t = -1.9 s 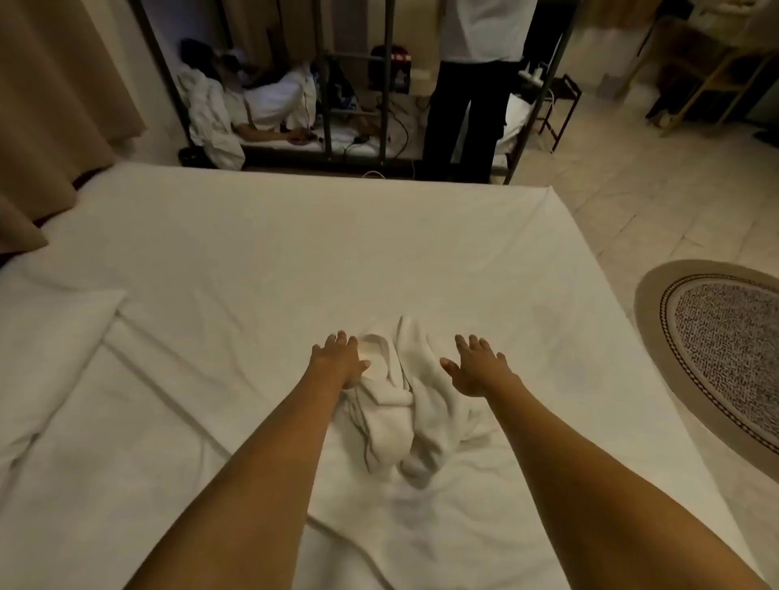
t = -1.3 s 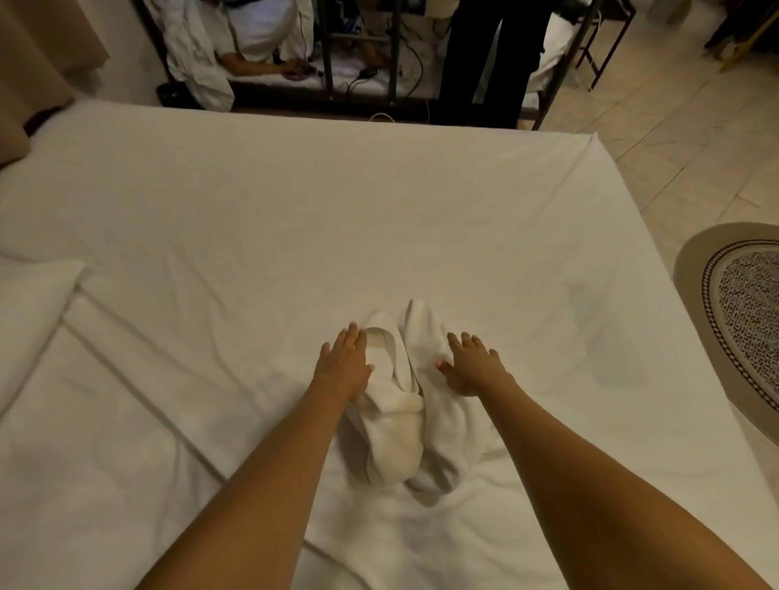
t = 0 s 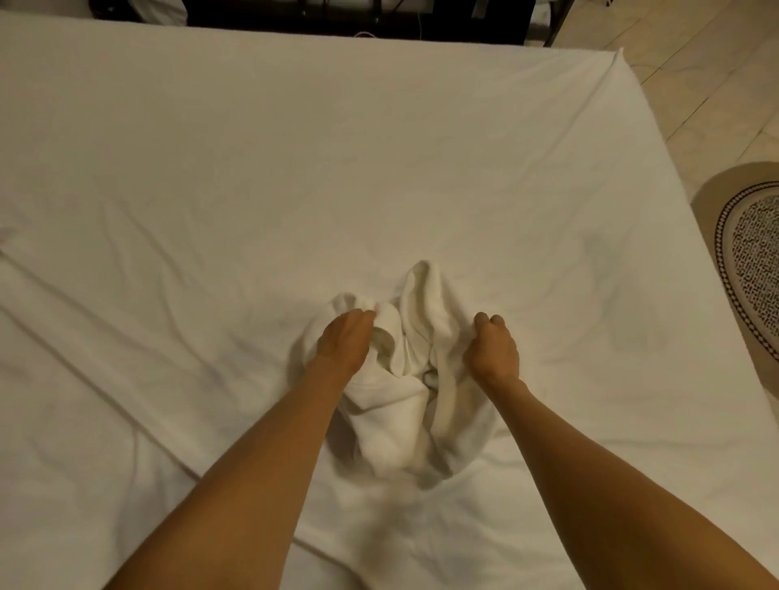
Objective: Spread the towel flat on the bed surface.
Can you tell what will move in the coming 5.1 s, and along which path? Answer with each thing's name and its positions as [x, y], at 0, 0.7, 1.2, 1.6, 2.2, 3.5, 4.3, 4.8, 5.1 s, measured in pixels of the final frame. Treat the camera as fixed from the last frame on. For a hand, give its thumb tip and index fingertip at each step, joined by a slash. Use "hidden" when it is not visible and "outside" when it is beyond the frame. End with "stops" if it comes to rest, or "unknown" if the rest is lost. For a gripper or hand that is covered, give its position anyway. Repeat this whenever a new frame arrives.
white towel: [405, 375] [417, 381] [416, 383] [421, 384] [421, 387] [445, 416] [422, 395] [423, 390] [450, 357]
left hand: [359, 326]/[367, 311] [372, 336]/[395, 312] [373, 336]/[390, 310] [368, 348]/[379, 313] [356, 351]/[368, 330] [298, 356]/[312, 343] [372, 405]/[354, 354] [344, 368]/[344, 354] [331, 236]/[326, 218]
right hand: [485, 347]/[477, 339] [534, 365]/[528, 338] [427, 296]/[422, 275] [467, 354]/[453, 327] [515, 392]/[502, 372] [587, 375]/[580, 369] [511, 402]/[523, 368] [527, 371]/[524, 356] [560, 245]/[557, 236]

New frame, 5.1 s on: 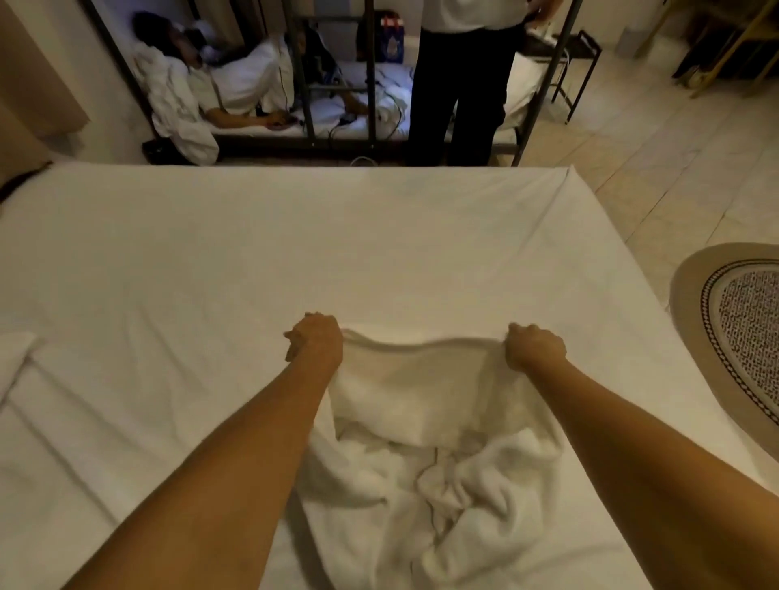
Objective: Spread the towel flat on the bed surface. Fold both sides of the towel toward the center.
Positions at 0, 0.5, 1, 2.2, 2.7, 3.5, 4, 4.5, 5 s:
white towel: [428, 456] [411, 239] [386, 316] [373, 483] [376, 491] [376, 530] [376, 530] [376, 530] [371, 492]
left hand: [315, 346]/[313, 328] [328, 40]/outside [315, 390]/[339, 342] outside outside outside outside [476, 488]/[466, 447] [469, 444]/[451, 412]
right hand: [517, 347]/[516, 337] [530, 33]/outside [490, 359]/[470, 331] outside outside outside outside [514, 542]/[520, 504] [482, 488]/[494, 456]

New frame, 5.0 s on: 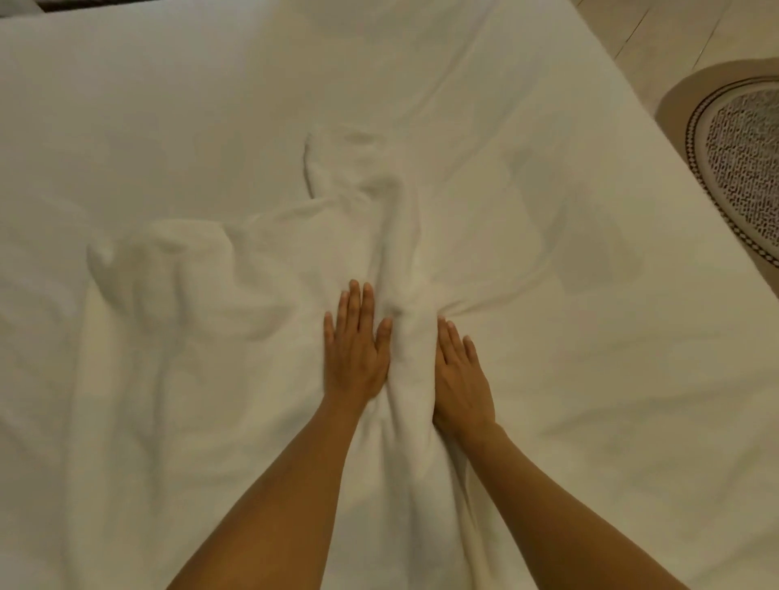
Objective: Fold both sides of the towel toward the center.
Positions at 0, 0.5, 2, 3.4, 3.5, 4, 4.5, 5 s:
white towel: [262, 408] [282, 419] [379, 438] [411, 471] [415, 486] [418, 472] stops
left hand: [387, 320]/[364, 285] [400, 356]/[369, 312] [483, 406]/[446, 350] outside/[591, 539] outside/[608, 546] outside outside/[631, 541] [538, 295]/[517, 248]
right hand: [416, 375]/[431, 333] [516, 360]/[519, 338] outside outside outside outside outside [621, 341]/[627, 311]

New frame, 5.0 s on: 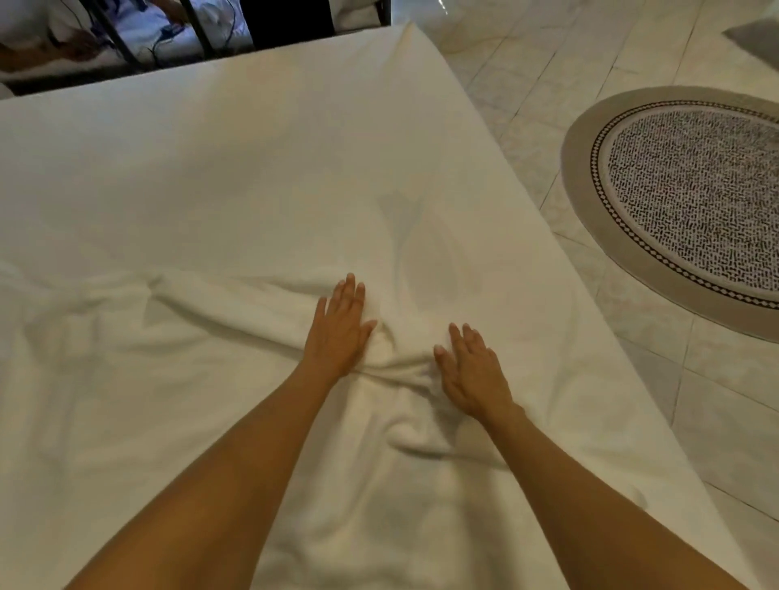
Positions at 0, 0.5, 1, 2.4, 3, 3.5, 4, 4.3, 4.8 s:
white towel: [304, 444] [324, 421] [298, 441] [315, 426] [346, 368] [372, 394] [372, 394] [372, 394] [384, 381]
left hand: [373, 317]/[358, 280] [372, 311]/[352, 275] [325, 337]/[318, 328] [338, 303]/[326, 293] [369, 187]/[365, 184] [426, 255]/[409, 229] [428, 266]/[414, 238] [461, 250]/[454, 214] [464, 210]/[461, 206]
right hand: [437, 349]/[453, 323] [409, 371]/[423, 358] [409, 421]/[398, 406] [386, 354]/[398, 355] [494, 252]/[489, 243] [467, 273]/[474, 249] [482, 308]/[495, 282] [530, 362]/[551, 341] [519, 365]/[539, 342]

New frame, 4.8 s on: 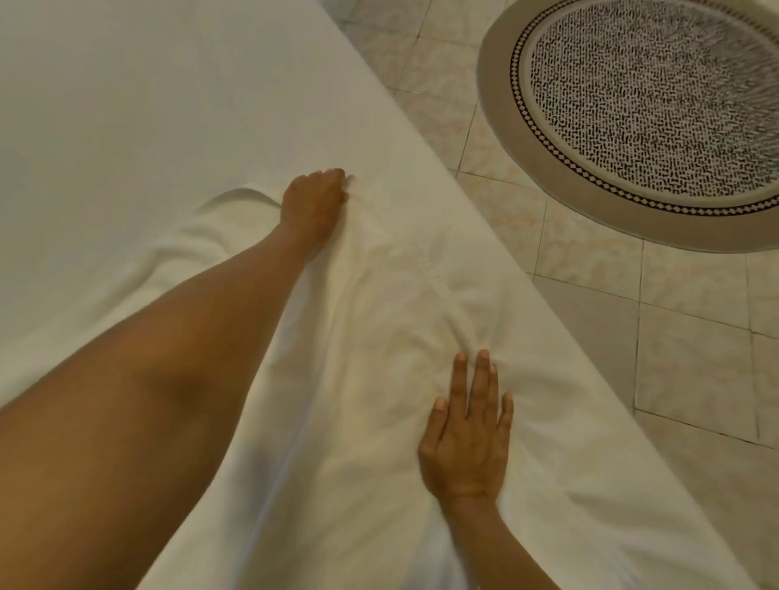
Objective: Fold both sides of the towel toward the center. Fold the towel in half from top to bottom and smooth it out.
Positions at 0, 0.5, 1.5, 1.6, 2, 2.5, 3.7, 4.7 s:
white towel: [298, 426] [280, 451] outside outside outside outside outside outside
left hand: [333, 186]/[331, 179] [293, 251]/[311, 241] [145, 407]/[168, 391] [90, 422]/[122, 394] outside outside outside outside
right hand: [446, 401]/[468, 358] [490, 434]/[510, 388] outside outside outside outside outside outside

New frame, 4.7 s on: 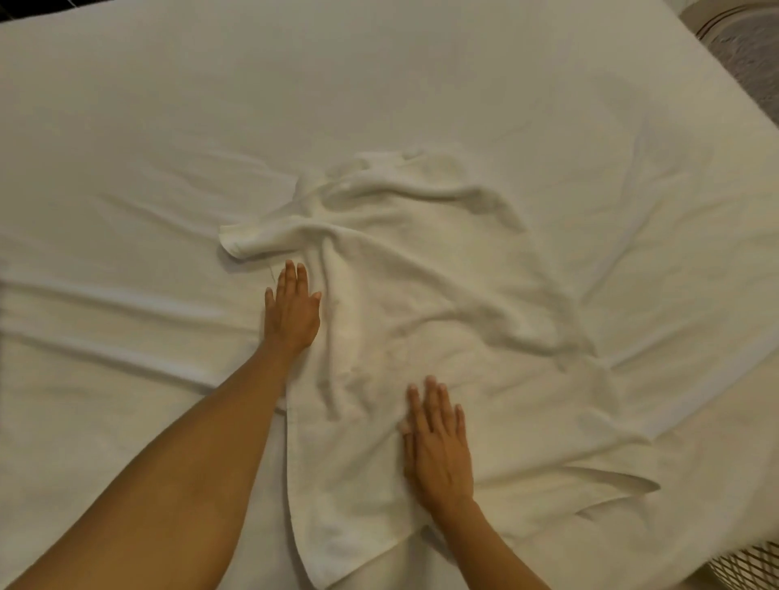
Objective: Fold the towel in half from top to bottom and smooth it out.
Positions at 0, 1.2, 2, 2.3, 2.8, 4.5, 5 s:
white towel: [438, 353] [428, 328] [433, 342] [461, 343] [502, 278] [528, 122] [463, 272]
left hand: [314, 291]/[296, 265] [493, 212]/[498, 191] [475, 191]/[470, 196] [466, 161]/[463, 176] [345, 13]/[338, 51] [297, 229]/[297, 154] [386, 407]/[389, 409]
right hand: [408, 429]/[415, 393] [570, 393]/[596, 377] [582, 386]/[582, 386] [637, 378]/[620, 346] [753, 184]/[711, 178] [716, 130]/[658, 100] [624, 321]/[597, 311]

